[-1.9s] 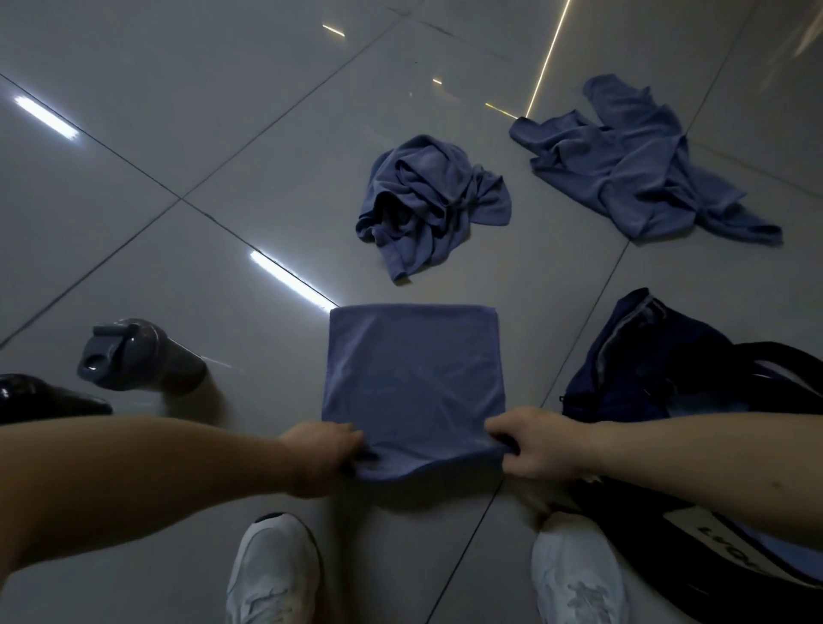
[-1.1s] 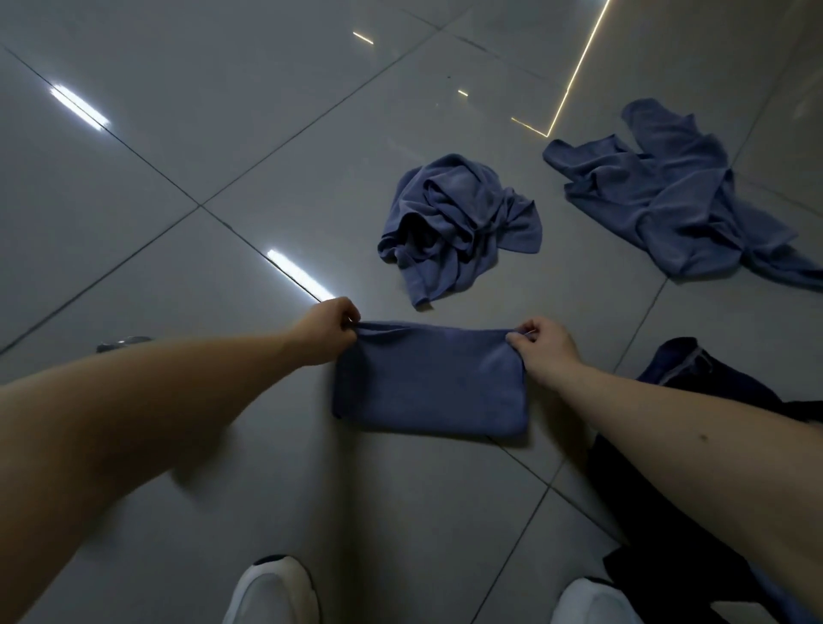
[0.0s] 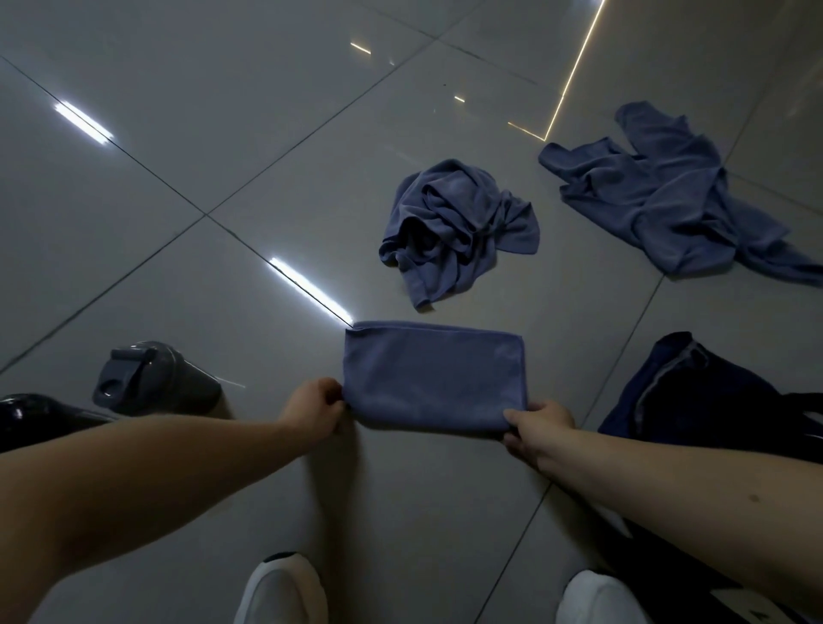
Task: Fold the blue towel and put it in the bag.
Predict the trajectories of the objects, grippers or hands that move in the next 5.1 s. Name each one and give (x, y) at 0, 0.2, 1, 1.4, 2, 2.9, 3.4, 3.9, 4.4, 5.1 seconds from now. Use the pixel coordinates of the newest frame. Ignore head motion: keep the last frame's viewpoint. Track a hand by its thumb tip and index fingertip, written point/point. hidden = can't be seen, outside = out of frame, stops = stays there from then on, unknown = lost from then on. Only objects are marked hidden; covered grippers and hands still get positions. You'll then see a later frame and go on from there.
blue towel: (435, 377) (435, 374) (429, 384) (431, 374) (435, 376) (413, 366) (410, 380) (408, 385) (400, 386) (408, 375)
left hand: (338, 404)/(340, 405) (329, 401)/(327, 402) (354, 338)/(354, 332) (358, 319)/(355, 319) (386, 409)/(369, 376) (468, 437)/(452, 407) (440, 449)/(432, 438) (359, 379)/(361, 380) (369, 374)/(355, 372) (347, 381)/(350, 372)
right hand: (507, 415)/(514, 414) (520, 408)/(534, 403) (498, 354)/(504, 344) (510, 349)/(518, 348) (496, 364)/(519, 357) (481, 375)/(478, 372) (489, 384)/(471, 382) (419, 339)/(432, 344) (410, 334)/(420, 340) (389, 438)/(385, 393)

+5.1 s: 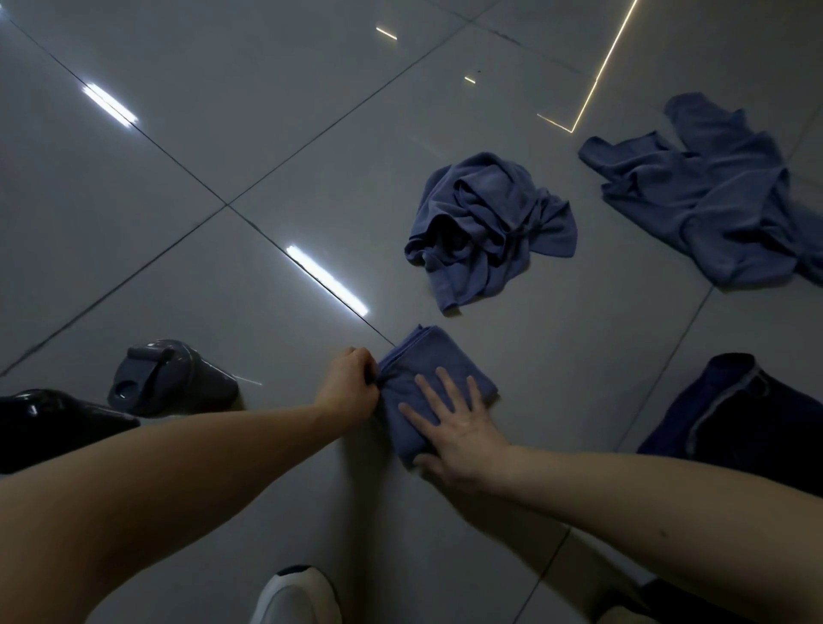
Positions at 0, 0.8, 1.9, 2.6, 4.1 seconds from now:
blue towel: (435, 383) (432, 394) (689, 508) (736, 619) outside
left hand: (370, 386)/(374, 378) (416, 391)/(403, 377) (686, 451)/(708, 430) (793, 550)/(764, 491) outside
right hand: (413, 451)/(409, 401) (437, 417)/(449, 384) (706, 478)/(697, 443) (766, 576)/(725, 545) outside

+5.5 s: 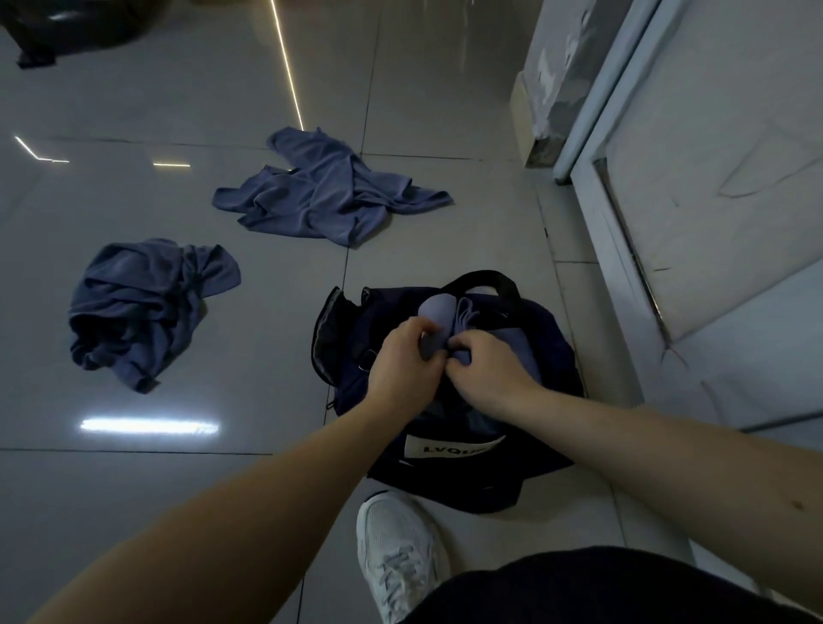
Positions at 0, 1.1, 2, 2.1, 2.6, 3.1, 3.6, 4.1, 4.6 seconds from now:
blue towel: (445, 332) (424, 353) (425, 363) (421, 368) (409, 373) (404, 379) (420, 366) (408, 380) (417, 380)
left hand: (439, 348)/(434, 327) (376, 319)/(367, 337) (406, 404)/(396, 386) (397, 401)/(388, 382) (385, 409)/(389, 377) (361, 399)/(358, 375) (351, 396)/(335, 398) (350, 384)/(340, 392) (165, 366)/(161, 376)
right hand: (446, 362)/(444, 354) (422, 384)/(423, 360) (430, 403)/(432, 358) (425, 411)/(431, 366) (422, 411)/(385, 361) (413, 413)/(368, 378) (408, 401)/(372, 381) (412, 397)/(381, 356) (241, 349)/(228, 306)

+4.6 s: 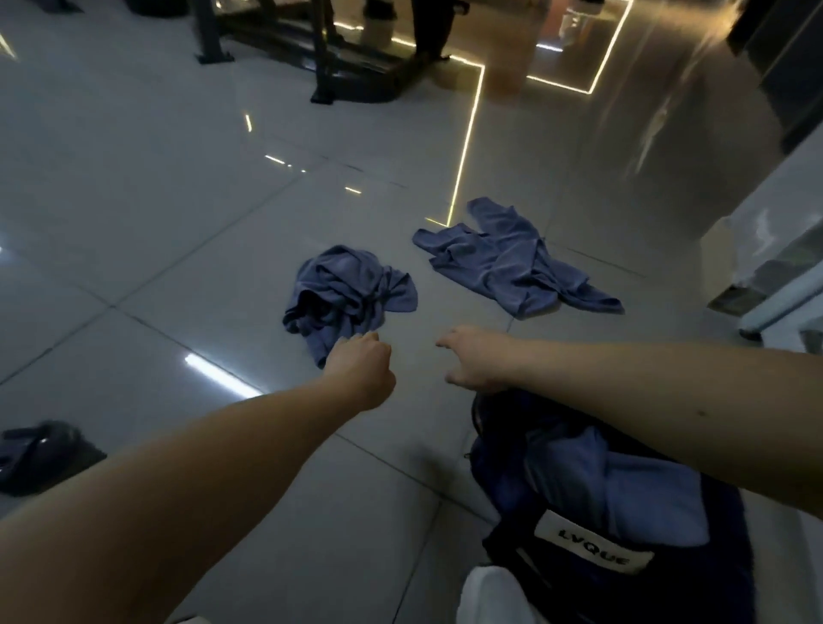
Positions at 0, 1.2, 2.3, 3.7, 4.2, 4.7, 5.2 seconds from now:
blue towel: (339, 292) (340, 297) (340, 335) (369, 366) (339, 378) (344, 359) (346, 382)
left hand: (381, 363)/(375, 369) (311, 244)/(311, 248) (318, 273)/(306, 238) (331, 320)/(323, 276) (330, 318)/(328, 304) (273, 301)/(268, 304) (329, 307)/(321, 308)
right hand: (442, 374)/(436, 335) (316, 292)/(331, 271) (303, 207)/(305, 221) (321, 297)/(330, 290) (337, 326)/(336, 288) (385, 330)/(386, 326) (334, 327)/(340, 307)

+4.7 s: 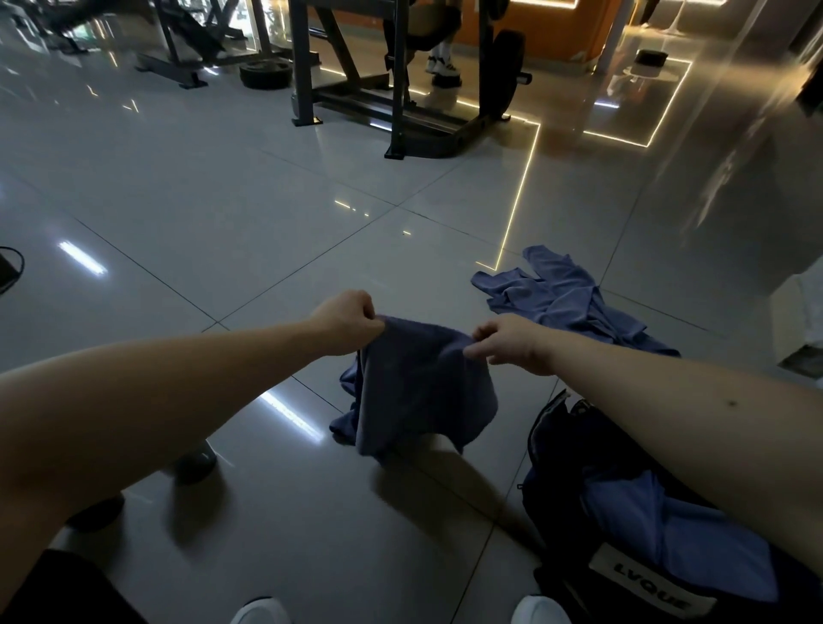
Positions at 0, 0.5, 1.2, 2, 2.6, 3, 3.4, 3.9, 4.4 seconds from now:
blue towel: (420, 381) (422, 400) (428, 389) (412, 369) (425, 301) (445, 224) (432, 279) (422, 220) (425, 294)
left hand: (376, 323)/(371, 325) (422, 331)/(415, 332) (430, 342)/(420, 327) (364, 276)/(361, 279) (330, 177)/(328, 186) outside outside outside (310, 206)/(306, 219)
right hand: (465, 356)/(465, 353) (425, 348)/(430, 333) (418, 320)/(426, 326) (489, 386)/(498, 392) (532, 212)/(537, 221) outside outside outside (564, 222)/(551, 234)

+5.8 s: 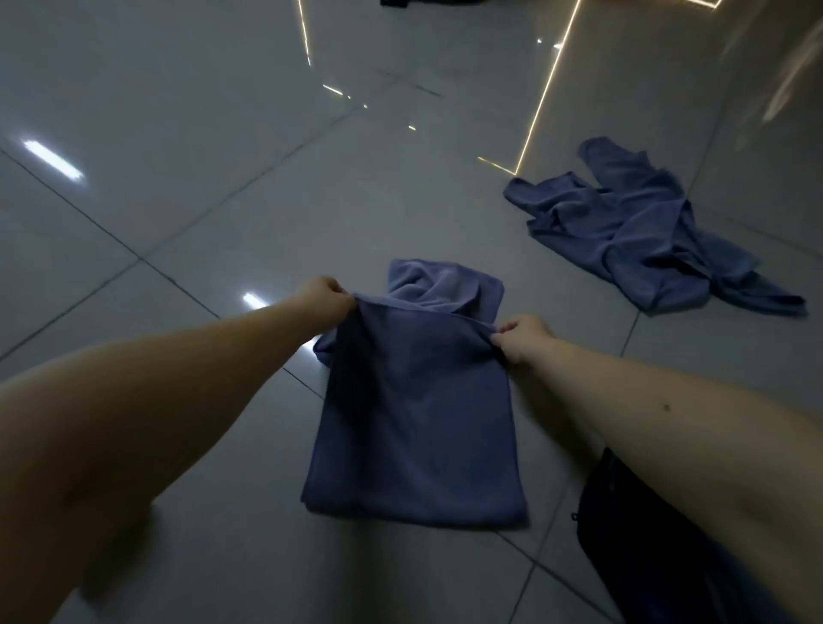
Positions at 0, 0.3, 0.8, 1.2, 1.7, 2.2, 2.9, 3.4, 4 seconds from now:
blue towel: (418, 418) (422, 420) (419, 486) (412, 521) (408, 509) (409, 517) (407, 528) (408, 531) (406, 544)
left hand: (352, 303)/(349, 307) (365, 311)/(361, 312) (309, 498)/(303, 492) (304, 602)/(304, 598) (310, 542)/(310, 541) (319, 565)/(322, 556) (313, 585)/(314, 575) (312, 601)/(313, 601) (283, 606)/(284, 602)
right hand: (491, 341)/(497, 348) (487, 339)/(489, 342) (530, 503)/(537, 507) (529, 552)/(534, 560) (502, 503)/(505, 511) (497, 521)/(495, 530) (503, 520)/(498, 527) (504, 526)/(501, 531) (528, 534)/(530, 532)

